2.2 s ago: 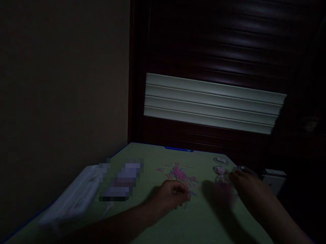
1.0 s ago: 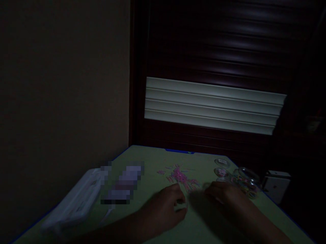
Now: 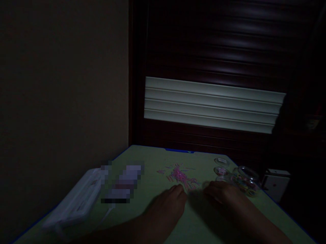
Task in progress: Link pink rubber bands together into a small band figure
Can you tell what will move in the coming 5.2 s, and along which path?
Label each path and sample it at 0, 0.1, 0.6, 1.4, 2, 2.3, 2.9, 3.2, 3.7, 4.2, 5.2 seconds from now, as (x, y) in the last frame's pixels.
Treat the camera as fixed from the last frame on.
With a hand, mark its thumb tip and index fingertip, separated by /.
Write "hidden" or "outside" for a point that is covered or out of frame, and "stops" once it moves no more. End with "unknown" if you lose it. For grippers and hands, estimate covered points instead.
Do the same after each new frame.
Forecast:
small pink band: hidden (186, 189) (193, 192) (196, 194) (225, 176) (233, 175) hidden hidden hidden hidden hidden
left hand: (179, 203)/(184, 206) (178, 202)/(185, 201) (180, 206)/(190, 205) (180, 205)/(190, 205) (179, 204)/(189, 204) (180, 204)/(189, 204) (177, 189)/(180, 194) (164, 179)/(168, 182) (158, 176)/(162, 179) (161, 176)/(162, 180) (160, 177)/(164, 178)
right hand: (211, 196)/(210, 206) (211, 196)/(210, 206) (206, 202)/(199, 204) (208, 199)/(203, 206) (234, 182)/(226, 182) (240, 181)/(236, 186) (225, 182)/(222, 188) (211, 196)/(210, 204) (214, 198)/(212, 206) (212, 198)/(211, 207) (209, 198)/(210, 208)

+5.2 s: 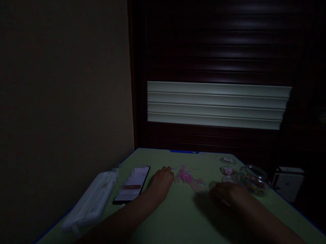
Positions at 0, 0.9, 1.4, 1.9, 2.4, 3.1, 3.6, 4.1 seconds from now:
small pink band: hidden hidden (197, 196) (202, 197) (211, 190) (237, 173) hidden hidden
left hand: (166, 178)/(171, 179) (182, 190)/(186, 191) (190, 201)/(190, 201) (192, 208)/(192, 209) (192, 210)/(191, 211) (189, 205)/(190, 205) (186, 198)/(186, 201) (163, 171)/(163, 176)
right hand: (216, 198)/(218, 208) (218, 196)/(219, 205) (211, 206)/(209, 209) (210, 203)/(208, 211) (222, 194)/(215, 198) (248, 180)/(240, 180) (247, 181)/(240, 184) (221, 191)/(216, 197)

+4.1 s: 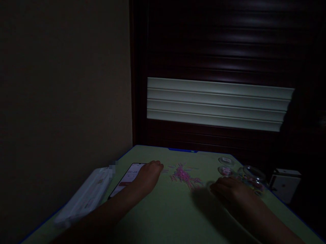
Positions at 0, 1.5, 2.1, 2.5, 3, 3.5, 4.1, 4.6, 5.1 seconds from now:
small pink band: (165, 171) hidden (194, 192) (200, 189) (203, 188) (207, 189) (223, 177) (235, 176) hidden
left hand: (160, 169)/(160, 174) (175, 185)/(175, 190) (189, 198)/(193, 203) (191, 198)/(196, 199) (196, 198)/(201, 199) (197, 198)/(201, 200) (194, 198)/(198, 200) stops
right hand: (218, 191)/(213, 196) (215, 195)/(214, 203) (213, 195)/(211, 203) (212, 195)/(205, 197) (213, 193)/(206, 194) (215, 192)/(211, 200) (230, 181)/(226, 189) (247, 185)/(238, 188) (227, 182)/(223, 187)

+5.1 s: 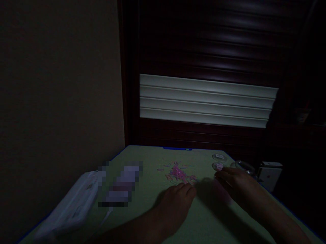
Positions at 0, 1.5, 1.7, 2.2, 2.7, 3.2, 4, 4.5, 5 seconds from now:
small pink band: hidden hidden hidden hidden hidden (187, 184) (195, 189) (197, 189) (202, 189)
left hand: (188, 196)/(194, 198) (164, 175)/(166, 178) (164, 175)/(166, 180) (165, 175)/(165, 180) (167, 174)/(169, 178) (185, 186)/(187, 189) (191, 194)/(191, 196) (191, 196)/(192, 199) (192, 198)/(192, 201)
right hand: (221, 178)/(218, 183) (210, 192)/(208, 199) (210, 193)/(209, 201) (211, 193)/(209, 201) (210, 192)/(209, 201) (210, 190)/(208, 198) (207, 193)/(200, 195) (207, 194)/(204, 200) (212, 195)/(208, 202)

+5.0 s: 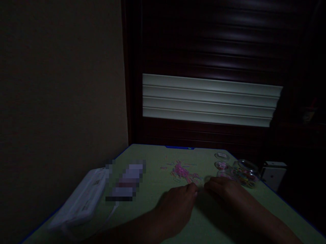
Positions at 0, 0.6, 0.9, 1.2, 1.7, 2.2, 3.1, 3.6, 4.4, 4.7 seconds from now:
small pink band: (205, 186) (233, 170) hidden hidden hidden hidden hidden hidden hidden hidden
left hand: (195, 195)/(195, 198) (195, 194)/(194, 200) (195, 195)/(194, 200) (195, 194)/(194, 200) (194, 194)/(195, 200) (170, 180)/(176, 182) (171, 181)/(176, 184) (173, 181)/(181, 178) (193, 191)/(195, 194) (194, 190)/(194, 193)
right hand: (215, 192)/(211, 199) (242, 177)/(235, 179) (240, 176)/(236, 181) (234, 172)/(229, 176) (215, 188)/(211, 194) (214, 192)/(210, 198) (212, 192)/(213, 201) (213, 192)/(215, 202) (212, 191)/(214, 200) (212, 191)/(211, 198)

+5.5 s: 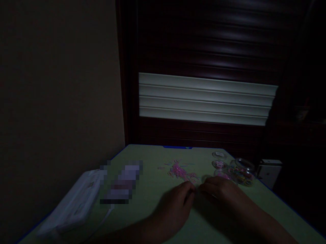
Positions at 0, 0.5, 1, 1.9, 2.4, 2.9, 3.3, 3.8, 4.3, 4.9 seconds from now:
small pink band: (197, 189) (202, 187) (208, 177) (229, 168) hidden hidden hidden hidden hidden hidden
left hand: (192, 195)/(196, 197) (193, 195)/(195, 198) (193, 195)/(195, 198) (193, 195)/(195, 199) (194, 195)/(194, 199) (193, 195)/(195, 198) (170, 178)/(177, 178) (167, 176)/(174, 176) (167, 177)/(172, 179) (167, 175)/(172, 176)
right hand: (206, 194)/(202, 200) (210, 193)/(205, 199) (215, 181)/(214, 189) (234, 172)/(234, 180) (229, 172)/(224, 175) (212, 184)/(211, 192) (208, 193)/(207, 202) (208, 194)/(205, 202) (208, 194)/(207, 202) (209, 195)/(208, 202)

